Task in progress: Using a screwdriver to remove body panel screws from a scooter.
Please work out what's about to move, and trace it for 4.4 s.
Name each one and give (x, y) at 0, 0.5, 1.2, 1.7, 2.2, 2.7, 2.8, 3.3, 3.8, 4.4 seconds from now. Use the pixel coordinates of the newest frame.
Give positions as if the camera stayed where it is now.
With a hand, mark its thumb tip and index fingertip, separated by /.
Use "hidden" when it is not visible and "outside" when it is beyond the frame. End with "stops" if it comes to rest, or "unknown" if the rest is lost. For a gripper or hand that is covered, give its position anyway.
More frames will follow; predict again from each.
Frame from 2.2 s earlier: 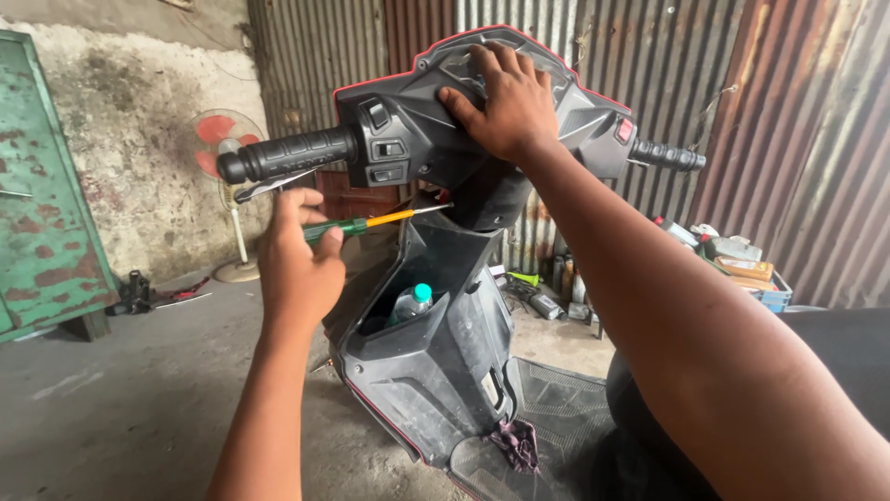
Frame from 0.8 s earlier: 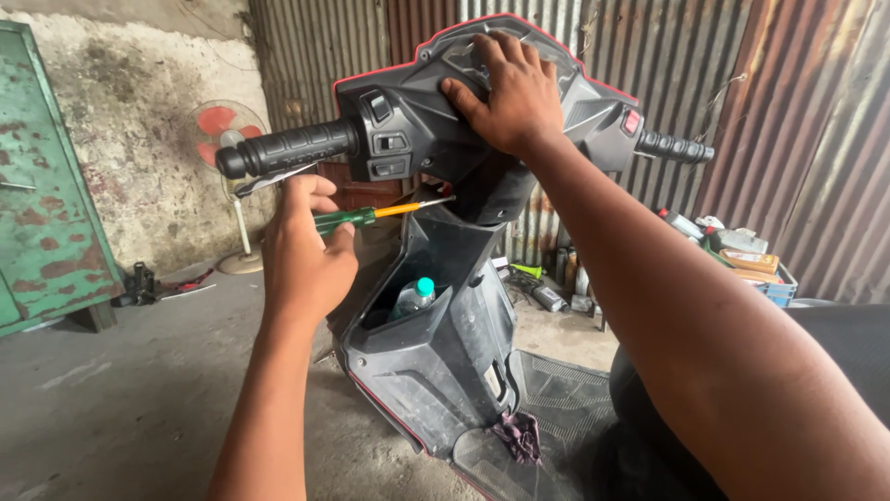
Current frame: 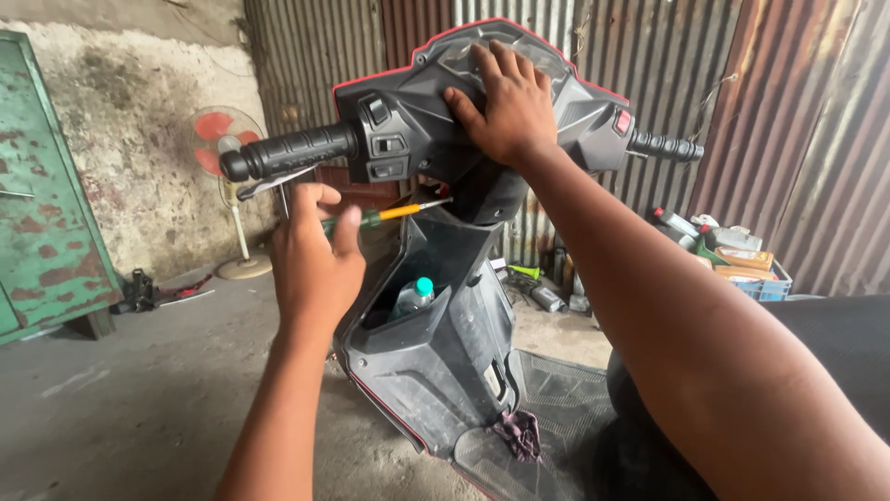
green and yellow screwdriver: (378, 216) (371, 216) (370, 216) (374, 220) (362, 236) (372, 250) (371, 253) (413, 333) (433, 367) (530, 262)
left hand: (355, 223)/(335, 196) (348, 220)/(327, 191) (348, 221)/(329, 199) (352, 204)/(340, 220) (315, 207)/(317, 233) (328, 212)/(330, 231) (323, 214)/(327, 234) (391, 270)/(383, 290) (437, 300)/(425, 311) (482, 102)/(450, 120)
right hand: (448, 92)/(480, 41) (454, 211)/(446, 195) (445, 198)/(442, 188) (444, 198)/(442, 189) (447, 200)/(443, 184) (435, 211)/(435, 199) (442, 215)/(434, 196) outside (494, 470)/(490, 454) (534, 281)/(535, 261)

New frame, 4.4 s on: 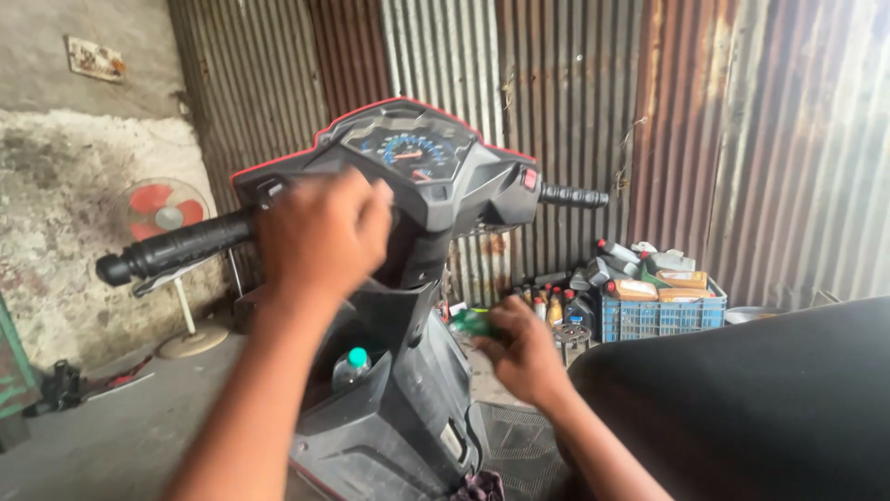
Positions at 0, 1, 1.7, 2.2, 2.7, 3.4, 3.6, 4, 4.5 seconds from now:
green and yellow screwdriver: (466, 323) (607, 211) (597, 209) (573, 209) (567, 204) (555, 203) (547, 210) (551, 209) (561, 210)
left hand: (388, 187)/(361, 205) (358, 176)/(319, 152) (355, 169)/(319, 150) (353, 169)/(316, 154) (361, 176)/(321, 163) (453, 172)/(399, 126) (455, 169)/(435, 131) (460, 168)/(443, 140) (458, 164)/(439, 141)
right hand: (471, 341)/(471, 321) (612, 211)/(638, 205) (604, 209)/(628, 207) (575, 206)/(590, 224) (566, 216)/(578, 212) (565, 215)/(577, 211) (549, 210)/(568, 216) (566, 210)/(572, 213) (592, 184)/(600, 195)

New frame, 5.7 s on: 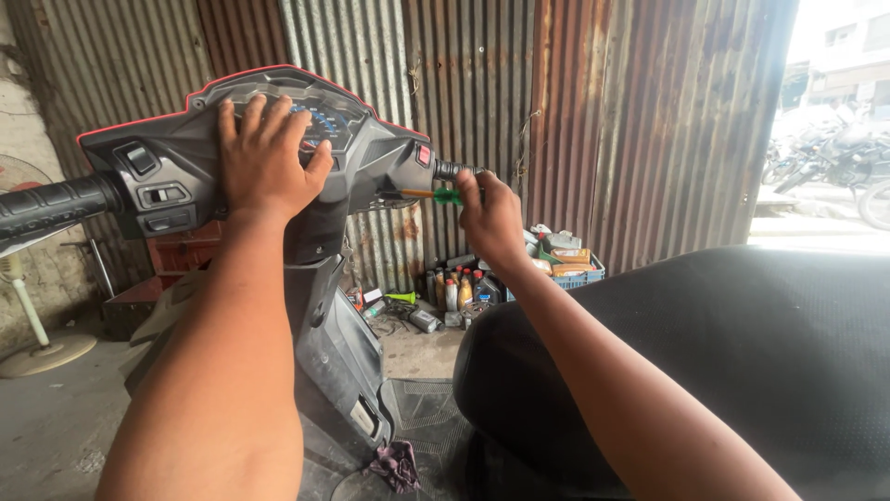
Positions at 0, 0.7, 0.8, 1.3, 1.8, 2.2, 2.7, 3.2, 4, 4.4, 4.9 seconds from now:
right hand: (457, 175)/(464, 180) (460, 177)/(465, 185) (462, 174)/(465, 183) (467, 175)/(472, 182) (460, 173)/(467, 177) (464, 173)/(469, 176) (461, 178)/(462, 167) (460, 183)/(455, 173) (460, 196)/(458, 172) (466, 191)/(464, 181) (463, 207)/(451, 185)

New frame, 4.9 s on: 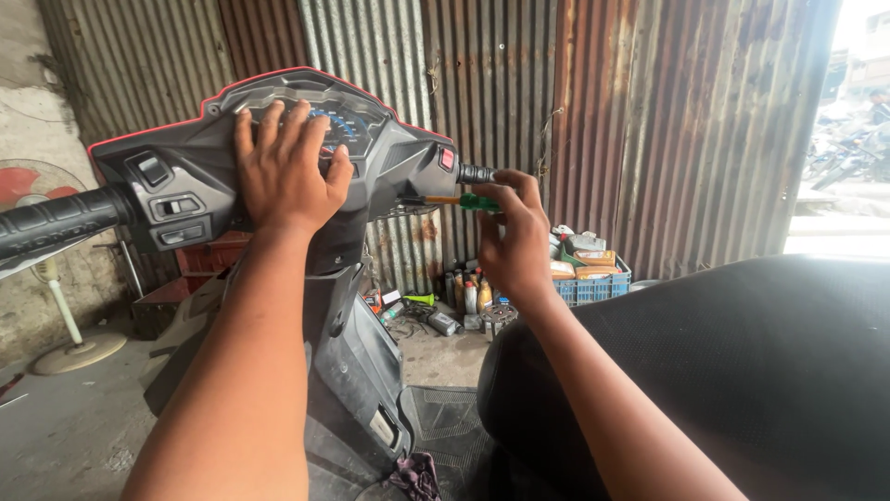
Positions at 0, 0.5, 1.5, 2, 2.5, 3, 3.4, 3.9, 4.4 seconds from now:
green and yellow screwdriver: (460, 200) (458, 208) (468, 248) (437, 370) (422, 368) (433, 321) (447, 306) (446, 251) (387, 228)
left hand: (341, 149)/(319, 124) (334, 155)/(317, 129) (369, 277)/(369, 272) outside outside (366, 231)/(356, 232) (325, 130)/(277, 70) (276, 117)/(200, 110) (122, 165)/(111, 171)
right hand: (490, 212)/(478, 189) (489, 218)/(481, 207) (509, 238)/(517, 227) (447, 334)/(447, 319) (441, 332)/(442, 319) (467, 292)/(468, 288) (486, 279)/(486, 277) (490, 229)/(487, 227) (441, 213)/(433, 213)

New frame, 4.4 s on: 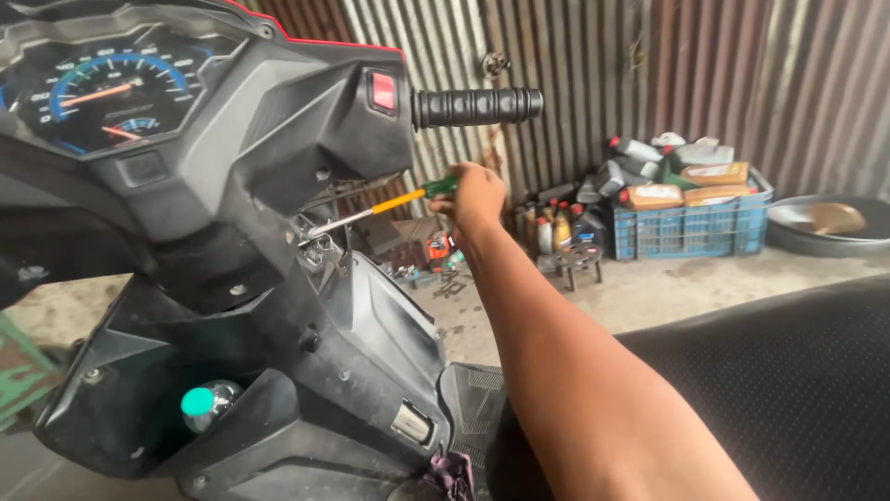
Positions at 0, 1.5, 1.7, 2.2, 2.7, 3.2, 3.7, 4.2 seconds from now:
left hand: (44, 205)/(45, 210) (320, 218)/(334, 224) (319, 217)/(335, 222) (321, 223)/(336, 221) (327, 220)/(343, 223) (327, 216)/(343, 220) (323, 215)/(341, 222) (314, 220)/(331, 213)
right hand: (462, 169)/(455, 170) (446, 169)/(450, 170) (447, 166)/(450, 166) (456, 162)/(453, 160) (448, 177)/(445, 172) (453, 171)/(452, 165) (434, 157)/(453, 161) (474, 163)/(475, 192)

